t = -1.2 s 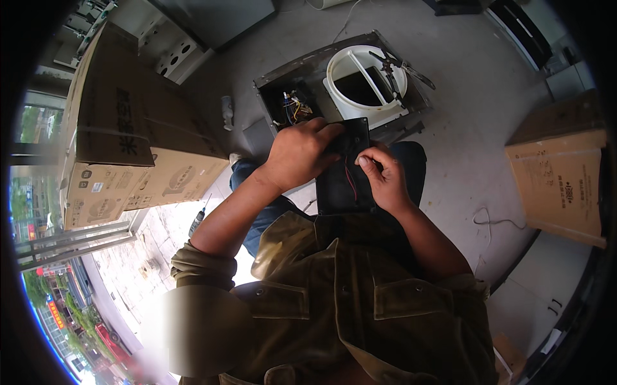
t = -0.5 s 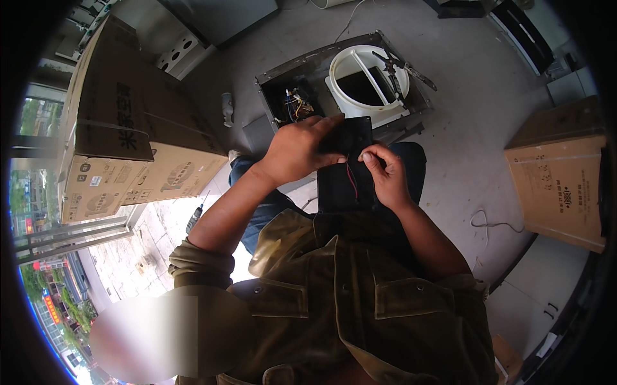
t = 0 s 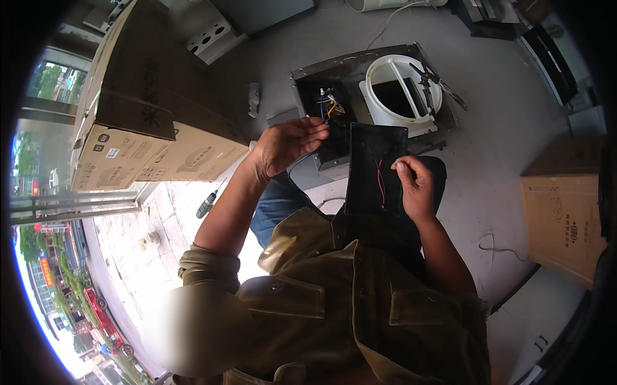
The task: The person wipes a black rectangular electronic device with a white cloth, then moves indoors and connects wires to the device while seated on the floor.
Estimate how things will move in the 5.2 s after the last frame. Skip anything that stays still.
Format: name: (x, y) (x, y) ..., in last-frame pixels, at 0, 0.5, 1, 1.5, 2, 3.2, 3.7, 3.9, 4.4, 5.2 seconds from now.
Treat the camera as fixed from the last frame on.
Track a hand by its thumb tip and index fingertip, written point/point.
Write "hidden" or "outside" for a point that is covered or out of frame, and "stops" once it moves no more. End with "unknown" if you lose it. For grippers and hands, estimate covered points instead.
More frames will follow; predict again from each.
black rectangular device with red wire: (376, 169) (374, 171) (370, 174) (368, 175) (367, 174) (361, 168) stops
left hand: (305, 131)/(320, 121) (313, 138)/(323, 131) (339, 148)/(345, 139) (347, 148)/(352, 145) (346, 150)/(350, 146) (346, 171)/(346, 150) (337, 170)/(331, 145) (336, 169)/(330, 146) (337, 170)/(332, 146) (343, 171)/(336, 144)
right hand: (398, 162)/(394, 167) (395, 164)/(392, 168) (392, 168)/(389, 172) (388, 168)/(386, 171) (385, 170)/(383, 171) (408, 160)/(406, 156) (414, 147)/(413, 148) (408, 145)/(408, 145) (388, 149)/(390, 145) (384, 144)/(383, 140)

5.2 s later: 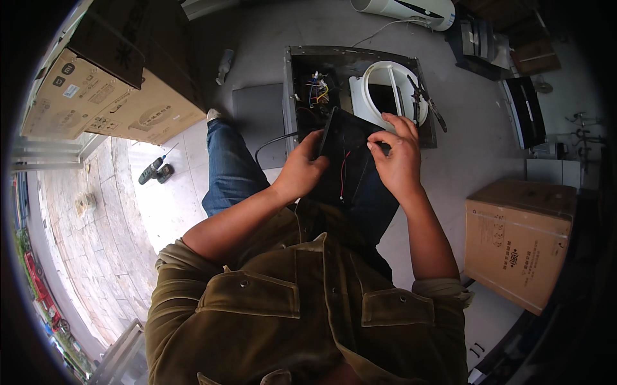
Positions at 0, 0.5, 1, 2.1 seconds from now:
black rectangular device with red wire: (344, 158) (345, 158) (346, 158) (321, 145)
left hand: (326, 160)/(322, 131) (325, 158)/(325, 131) (327, 161)/(326, 133) (231, 126)/(225, 113)
right hand: (375, 144)/(376, 139) (372, 146)/(374, 141) (370, 146)/(373, 141) (332, 133)/(335, 126)

